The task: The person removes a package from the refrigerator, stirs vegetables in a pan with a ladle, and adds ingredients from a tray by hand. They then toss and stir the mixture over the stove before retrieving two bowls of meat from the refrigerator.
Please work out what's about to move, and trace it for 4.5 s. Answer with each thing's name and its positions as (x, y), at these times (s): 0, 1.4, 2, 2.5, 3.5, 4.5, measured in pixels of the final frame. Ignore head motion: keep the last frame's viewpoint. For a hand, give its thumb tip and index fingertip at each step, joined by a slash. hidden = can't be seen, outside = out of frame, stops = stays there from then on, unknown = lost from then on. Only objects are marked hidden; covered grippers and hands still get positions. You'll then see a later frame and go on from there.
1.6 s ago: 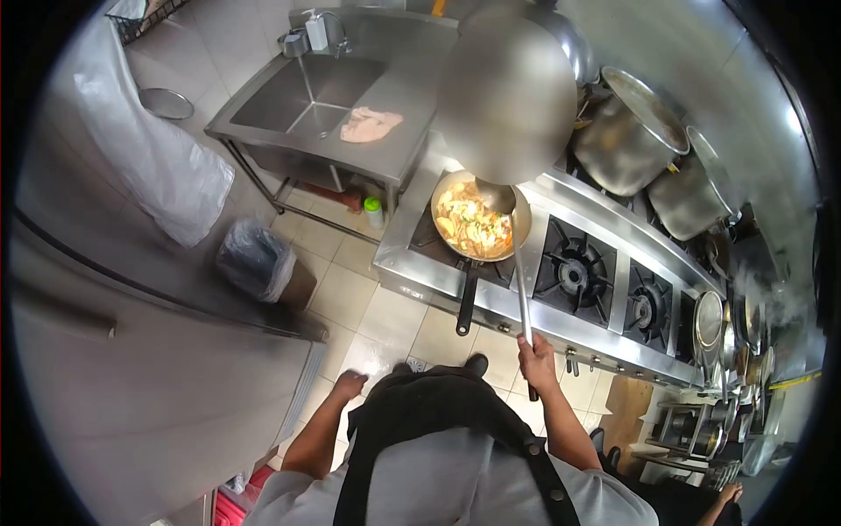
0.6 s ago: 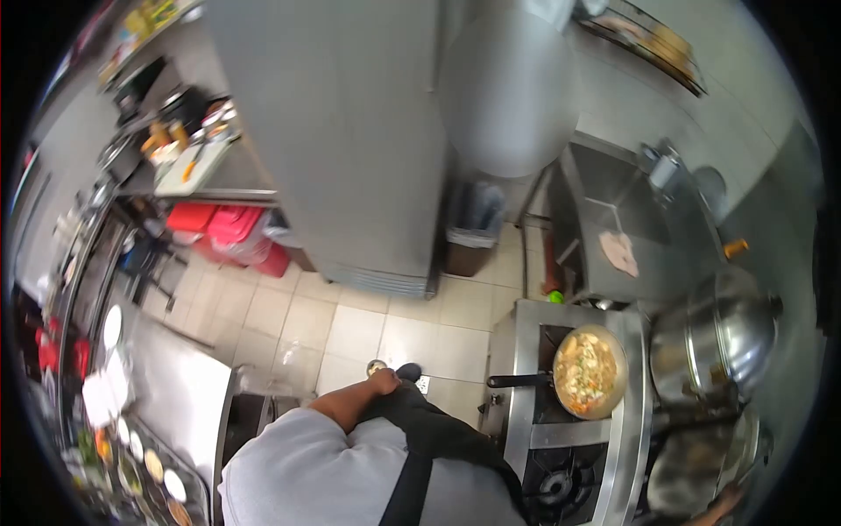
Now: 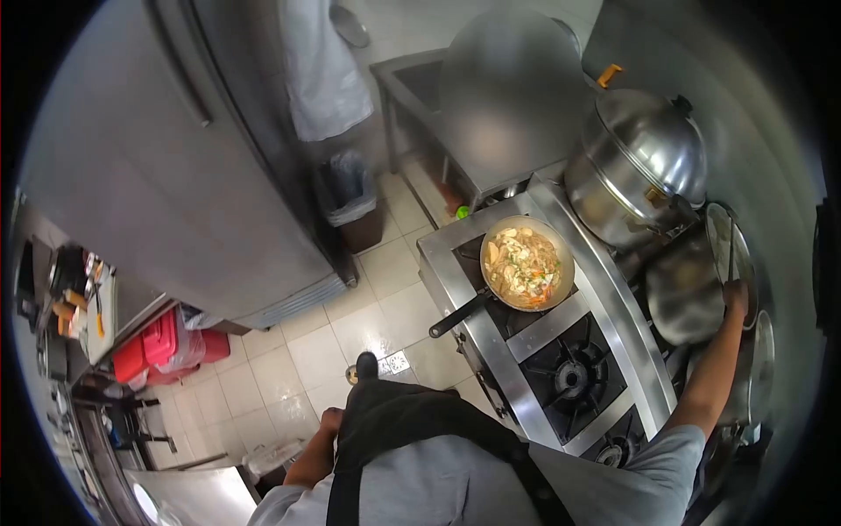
gray refrigerator door: (164, 164) (164, 164) (164, 164) (164, 164) (164, 164) (121, 157)
left hand: (345, 410)/(343, 412) (347, 245)/(342, 247) (336, 248)/(335, 248) (334, 250)/(333, 250) (275, 331)/(272, 335) (291, 371)/(294, 373)
right hand: (729, 282)/(731, 284) (391, 312)/(398, 317) (430, 274)/(435, 282) (413, 257)/(418, 266) (237, 165)/(269, 134) (217, 233)/(239, 200)

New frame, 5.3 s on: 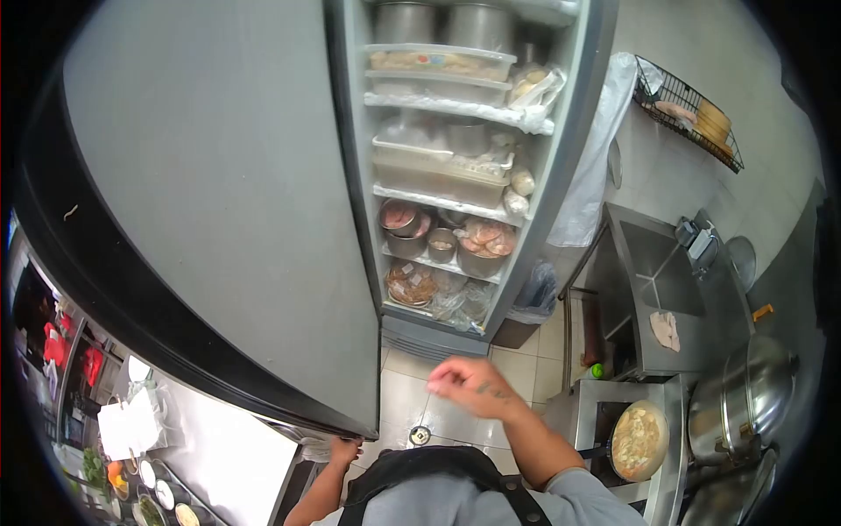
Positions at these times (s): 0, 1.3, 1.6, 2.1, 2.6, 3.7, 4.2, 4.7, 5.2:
gray refrigerator door: (223, 217) (279, 203) stops
metal bowl of pink sliced meat: (399, 216) (399, 216) (399, 216) (399, 216) (399, 216) (401, 213) (401, 249) (408, 255) (413, 253)
left hand: (363, 437)/(357, 433) (397, 321)/(399, 324) (402, 266)/(407, 269) (378, 281)/(364, 275) (408, 268)/(405, 265) (392, 211)/(394, 212) (387, 252)/(390, 256) (394, 260)/(397, 262) (401, 258)/(405, 260)
right hand: (434, 381)/(434, 376) (504, 354)/(504, 347) (443, 267)/(449, 251) (416, 300)/(418, 297) (428, 363)/(431, 363) (431, 192)/(438, 187) (441, 187)/(439, 184) unknown

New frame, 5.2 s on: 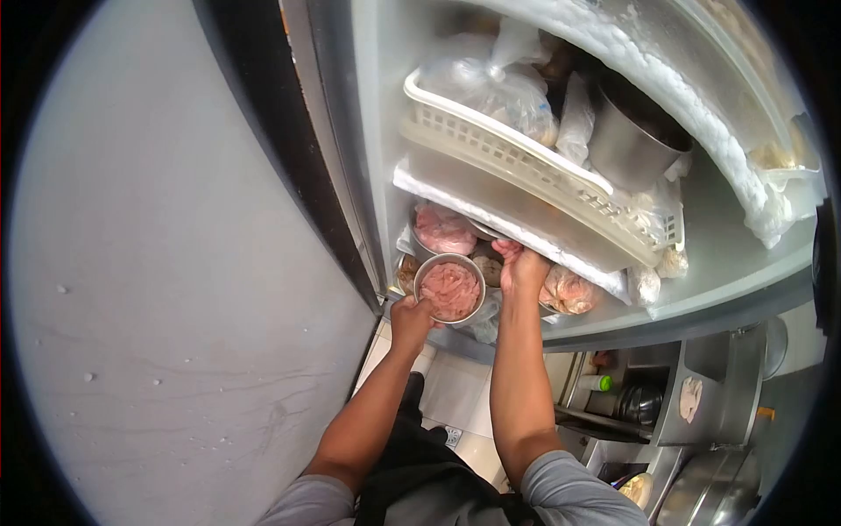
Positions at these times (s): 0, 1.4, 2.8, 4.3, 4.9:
metal bowl of pink sliced meat: (449, 288) (447, 237) hidden hidden hidden
metal bowl of brownish marinated meat: (491, 231) (482, 339) (490, 385) (602, 430) (694, 413)
left hand: (429, 298)/(434, 301) (427, 248)/(427, 252) (485, 258)/(481, 268) (439, 252)/(438, 249) (437, 359)/(436, 361)
right hand: (532, 222)/(530, 213) (508, 360)/(514, 362) (515, 398)/(523, 405) (610, 459)/(613, 464) (688, 427)/(685, 431)

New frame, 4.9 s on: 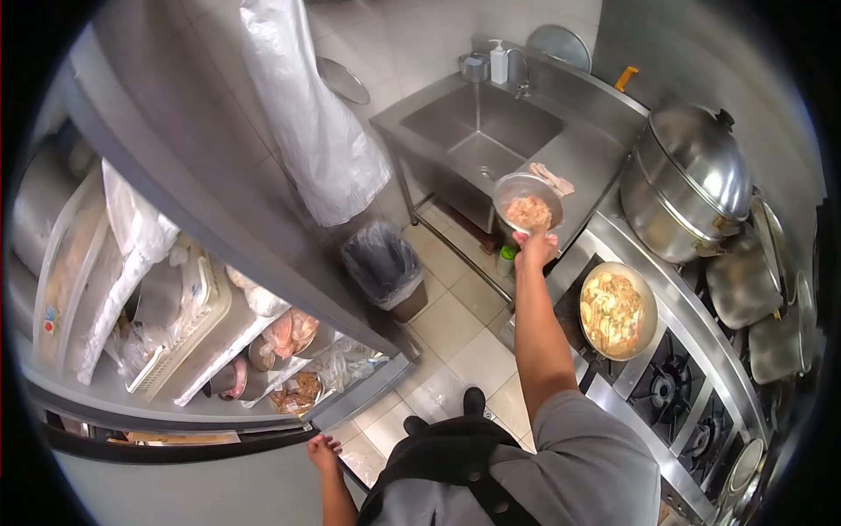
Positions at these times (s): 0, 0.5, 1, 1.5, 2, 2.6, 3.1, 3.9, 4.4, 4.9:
gray refrigerator door: (197, 493) (197, 493) (197, 493) outside (257, 377) (216, 312) (201, 322) stops
metal bowl of brownish marinated meat: (527, 205) (542, 186) stops
left hand: (321, 434)/(322, 435) (361, 481)/(364, 481) unknown
right hand: (535, 221)/(539, 227) (495, 229)/(488, 231) (412, 513)/(414, 508) (472, 517)/(473, 508) (412, 482)/(403, 449) (362, 377)/(357, 342) (385, 423)/(391, 414) (381, 443)/(385, 433) (413, 477)/(408, 456) (623, 428)/(623, 416)

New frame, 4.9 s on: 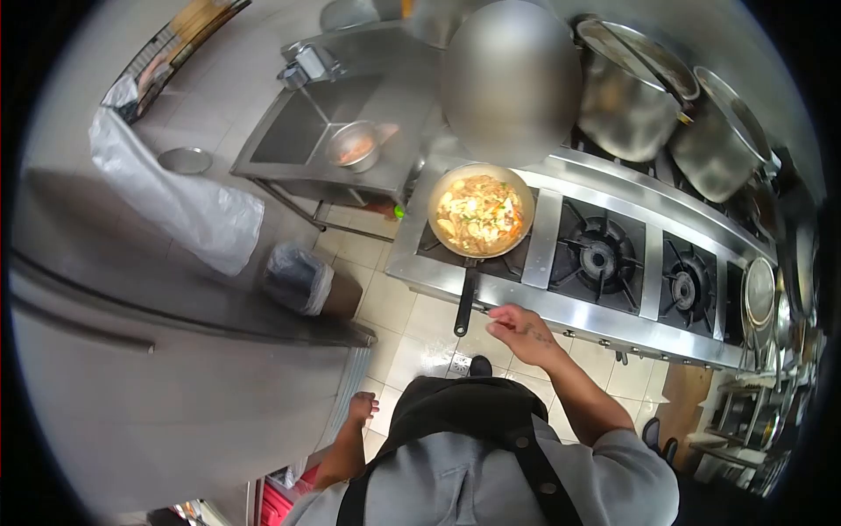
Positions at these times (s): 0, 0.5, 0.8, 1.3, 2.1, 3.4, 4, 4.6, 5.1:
frying pan with black handle: (481, 212) (481, 212) (481, 213) (478, 214) (482, 239) (477, 212) stops
left hand: (372, 392)/(375, 393) (408, 344)/(403, 352) (366, 349)/(367, 353) (354, 361)/(352, 364) (353, 367)/(357, 370) (344, 373)/(348, 374) (352, 375)/(354, 375) (351, 374)/(347, 381) (355, 364)/(358, 366)
right hand: (491, 325)/(493, 311) (457, 303)/(457, 309) (455, 301)/(454, 314) (445, 300)/(447, 312) (460, 338)/(468, 343) (449, 294)/(454, 296) (447, 295)/(452, 303) (449, 301)/(457, 309) (499, 357)/(503, 365)

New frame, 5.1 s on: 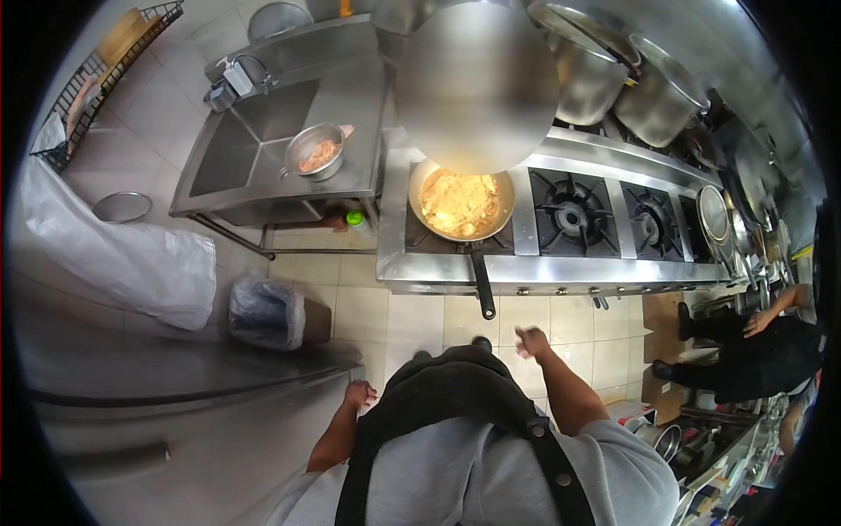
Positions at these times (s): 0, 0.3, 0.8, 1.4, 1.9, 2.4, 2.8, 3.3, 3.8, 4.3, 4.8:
right hand: (514, 329)/(517, 337) (527, 368)/(532, 372) (520, 349)/(524, 352) (525, 355)/(527, 365) (529, 349)/(532, 352) (526, 351)/(529, 354) stops

